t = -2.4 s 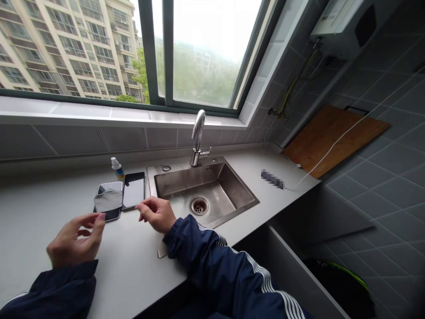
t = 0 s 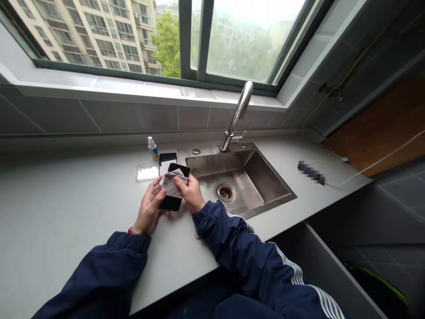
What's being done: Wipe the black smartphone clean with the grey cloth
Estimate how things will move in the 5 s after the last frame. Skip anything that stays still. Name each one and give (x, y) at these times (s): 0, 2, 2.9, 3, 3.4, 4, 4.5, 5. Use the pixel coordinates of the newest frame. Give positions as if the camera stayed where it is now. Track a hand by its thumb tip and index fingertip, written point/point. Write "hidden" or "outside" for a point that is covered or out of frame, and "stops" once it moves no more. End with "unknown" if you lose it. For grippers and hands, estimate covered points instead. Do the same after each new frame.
black smartphone: (174, 187) (156, 188) (160, 191) (162, 192) (161, 185) (161, 186) (165, 190) (160, 190)
grey cloth: (174, 183) (153, 190) (162, 179) (164, 180) (159, 187) (159, 184) (167, 173) (159, 181)
left hand: (169, 191)/(162, 176) (146, 179)/(159, 177) (154, 186)/(165, 180) (153, 185)/(165, 178) (144, 178)/(161, 172) (149, 182)/(164, 180) (161, 188)/(167, 187) (150, 184)/(161, 183)
right hand: (172, 176)/(174, 173) (149, 208)/(144, 193) (155, 200)/(156, 178) (156, 200)/(156, 178) (155, 207)/(150, 190) (154, 203)/(150, 186) (159, 191)/(160, 172) (151, 200)/(149, 184)

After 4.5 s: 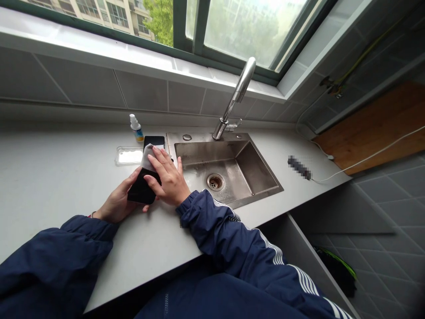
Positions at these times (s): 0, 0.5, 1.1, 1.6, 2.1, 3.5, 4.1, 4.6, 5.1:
black smartphone: (147, 176) (142, 176) (142, 178) (141, 175) (131, 170) (128, 172) (129, 172) (130, 173) (127, 170)
grey cloth: (151, 158) (142, 166) (145, 163) (139, 170) (126, 171) (128, 173) (127, 172) (134, 166) (119, 183)
left hand: (143, 174)/(152, 173) (131, 169)/(144, 169) (134, 172)/(146, 166) (134, 172)/(143, 167) (137, 179)/(129, 168) (118, 173)/(116, 163) (113, 172)/(115, 165) (116, 172)/(119, 164) (111, 173)/(113, 165)
right hand: (142, 177)/(144, 157) (132, 186)/(130, 169) (133, 182)/(135, 161) (127, 189)/(126, 174) (132, 187)/(129, 180) (119, 200)/(119, 182) (117, 200)/(118, 179) (124, 192)/(123, 175) (119, 205)/(114, 196)

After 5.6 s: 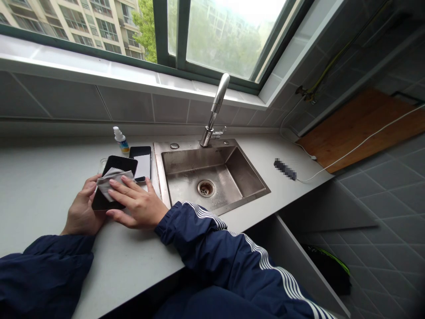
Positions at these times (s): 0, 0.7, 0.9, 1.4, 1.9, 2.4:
black smartphone: (114, 183) (104, 181) (109, 181) (121, 185) (107, 180) (115, 183)
grey cloth: (114, 183) (110, 193) (117, 182) (129, 171) (103, 197) (120, 176)
left hand: (100, 184)/(101, 177) (83, 182)/(93, 177) (89, 183)/(97, 176) (112, 187)/(114, 177) (89, 185)/(93, 175) (104, 182)/(105, 175)
right hand: (106, 211)/(105, 193) (110, 208)/(105, 203) (111, 206)/(111, 189) (114, 201)/(119, 176) (106, 216)/(104, 210) (111, 206)/(113, 181)

